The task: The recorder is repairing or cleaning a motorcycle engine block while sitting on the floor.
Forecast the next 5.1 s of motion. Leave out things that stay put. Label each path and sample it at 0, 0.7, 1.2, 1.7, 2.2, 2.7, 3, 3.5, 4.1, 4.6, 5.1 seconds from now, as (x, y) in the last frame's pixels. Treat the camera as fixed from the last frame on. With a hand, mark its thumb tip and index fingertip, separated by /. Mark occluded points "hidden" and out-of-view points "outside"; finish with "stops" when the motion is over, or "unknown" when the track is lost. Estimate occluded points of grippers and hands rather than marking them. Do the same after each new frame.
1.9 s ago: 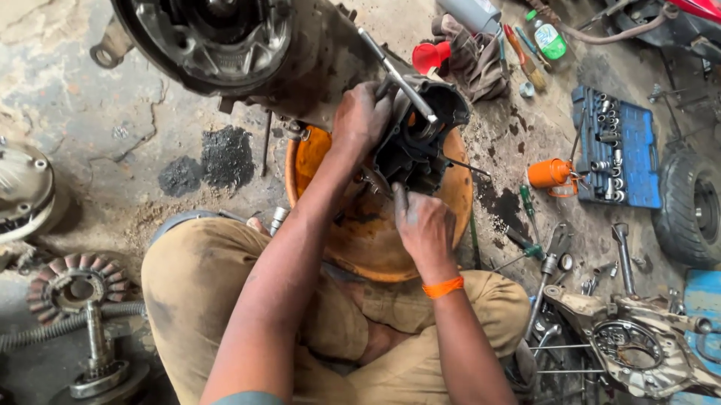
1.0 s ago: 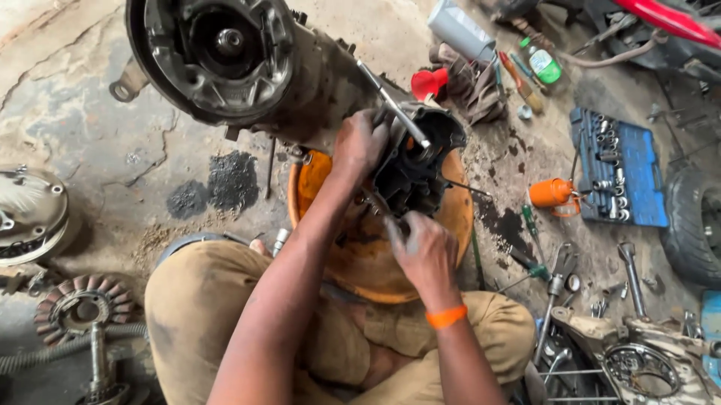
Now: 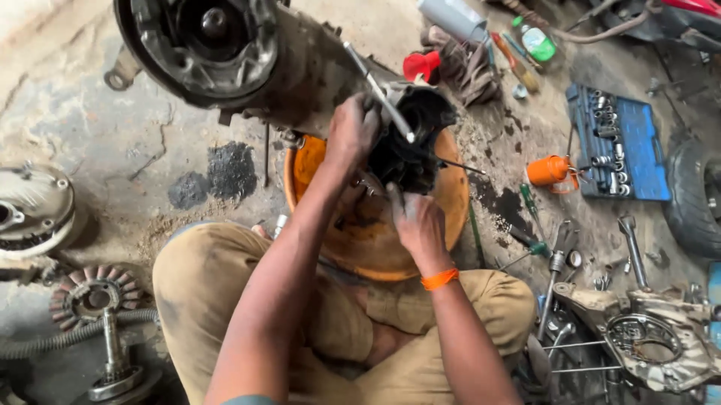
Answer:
T-handle socket wrench: (374, 97) (492, 273) (491, 272) (488, 263) (494, 267) (488, 264) (489, 263) (485, 247) (487, 251) (495, 251) (491, 241)
left hand: (377, 108)/(375, 104) (526, 281)/(516, 269) (538, 286)/(518, 271) (534, 283)/(516, 266) (536, 280)/(519, 264) (530, 270)/(512, 256) (526, 267)/(512, 252) (522, 261)/(500, 245) (523, 299)/(527, 265) (585, 272)/(551, 269) (632, 287)/(595, 276)
right hand: (394, 198)/(404, 210) (542, 320)/(553, 289) (542, 322)/(554, 293) (545, 310)/(558, 282) (547, 320)/(553, 290) (560, 340)/(535, 310) (553, 336)/(540, 318) (576, 282)/(614, 244) (580, 265)/(553, 283) (482, 252)/(456, 243) (504, 240)/(516, 235)

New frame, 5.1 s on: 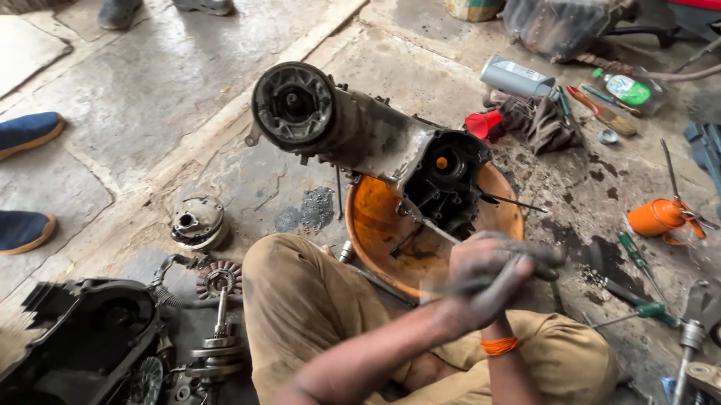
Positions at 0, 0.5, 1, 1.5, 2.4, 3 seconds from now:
T-handle socket wrench: (467, 250) (482, 242) (479, 215) (487, 231) (485, 232) (496, 241)
left hand: (540, 267)/(539, 269) (546, 282)/(546, 262) (550, 205)/(534, 237) (554, 225)/(529, 208) (548, 235)/(542, 234) (537, 283)/(561, 267)
right hand: (523, 262)/(527, 253) (479, 245)/(488, 245) (443, 237)/(455, 235) (444, 240)/(453, 233) (444, 250)/(451, 243) (483, 276)/(487, 266)

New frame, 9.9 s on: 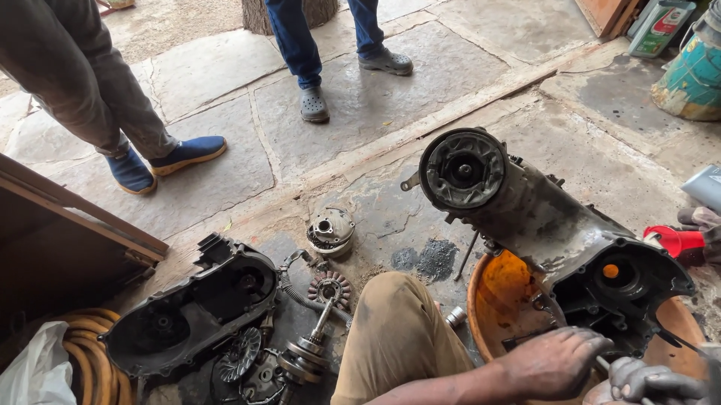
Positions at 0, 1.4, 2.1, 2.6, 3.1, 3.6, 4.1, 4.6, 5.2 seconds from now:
T-handle socket wrench: (606, 367) (607, 384) (617, 384) (682, 391) (701, 395) outside (627, 387) (677, 399) (677, 399)
small dark metal engine fitting: hidden (531, 310) (535, 306) (544, 318) (540, 315) (531, 313) stops
left hand: (590, 361)/(601, 336) (548, 341)/(547, 324) (538, 325)/(552, 311) (551, 334)/(560, 316) (553, 327)/(553, 313) (542, 322)/(543, 311) (542, 320)/(535, 310) (543, 318)/(548, 305) (537, 317)/(549, 304)

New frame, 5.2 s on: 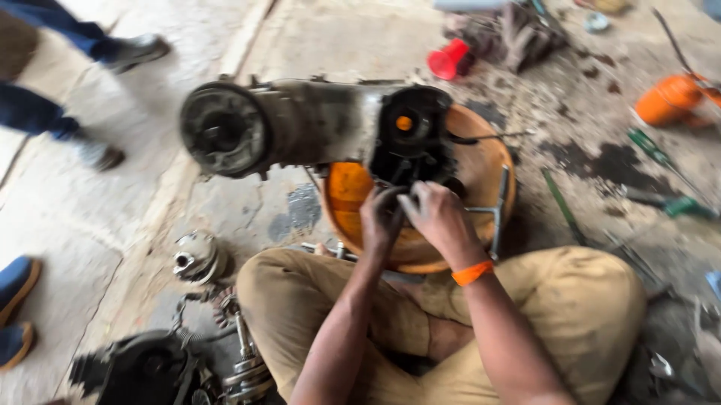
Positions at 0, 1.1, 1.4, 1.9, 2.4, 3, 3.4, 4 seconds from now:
small metal bolt: hidden hidden (403, 191) (416, 191) (431, 187) (452, 157) stops
small dark metal engine fitting: (392, 197) (392, 196) (392, 197) (405, 202) (418, 213) (350, 155) stops
left hand: (400, 201)/(401, 185) (402, 200)/(400, 187) (401, 201)/(399, 187) (410, 199)/(408, 185) (411, 187)/(419, 204) (361, 143)/(358, 145) (367, 141)/(363, 144) (367, 141)/(363, 146)
right hand: (401, 195)/(416, 197) (398, 195)/(409, 199) (397, 198)/(407, 196) (418, 193)/(419, 188) (444, 185)/(447, 177) (462, 159)/(463, 157) (455, 166)/(456, 161) (453, 164)/(454, 158)

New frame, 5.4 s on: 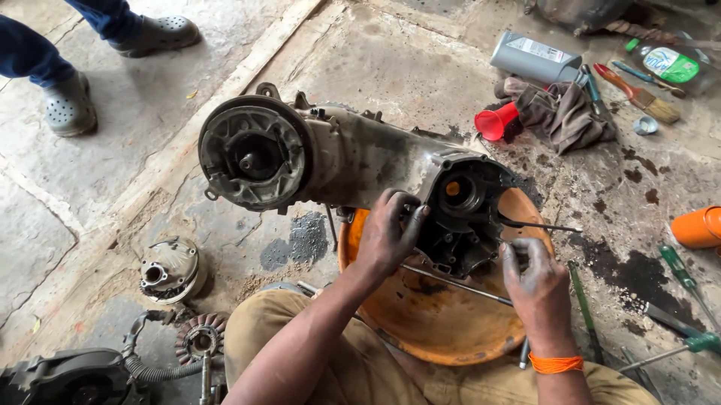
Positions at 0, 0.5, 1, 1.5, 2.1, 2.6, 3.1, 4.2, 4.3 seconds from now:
small metal bolt: (504, 242) (502, 242) (500, 242) (501, 243) (498, 226) (489, 238) hidden hidden hidden
right hand: (507, 248)/(514, 245) (505, 243)/(515, 247) (504, 250)/(507, 243) (503, 252)/(507, 247) (502, 234)/(510, 260) (496, 241)/(513, 250) (502, 245)/(512, 263) (500, 241)/(515, 261) (505, 238)/(513, 263)

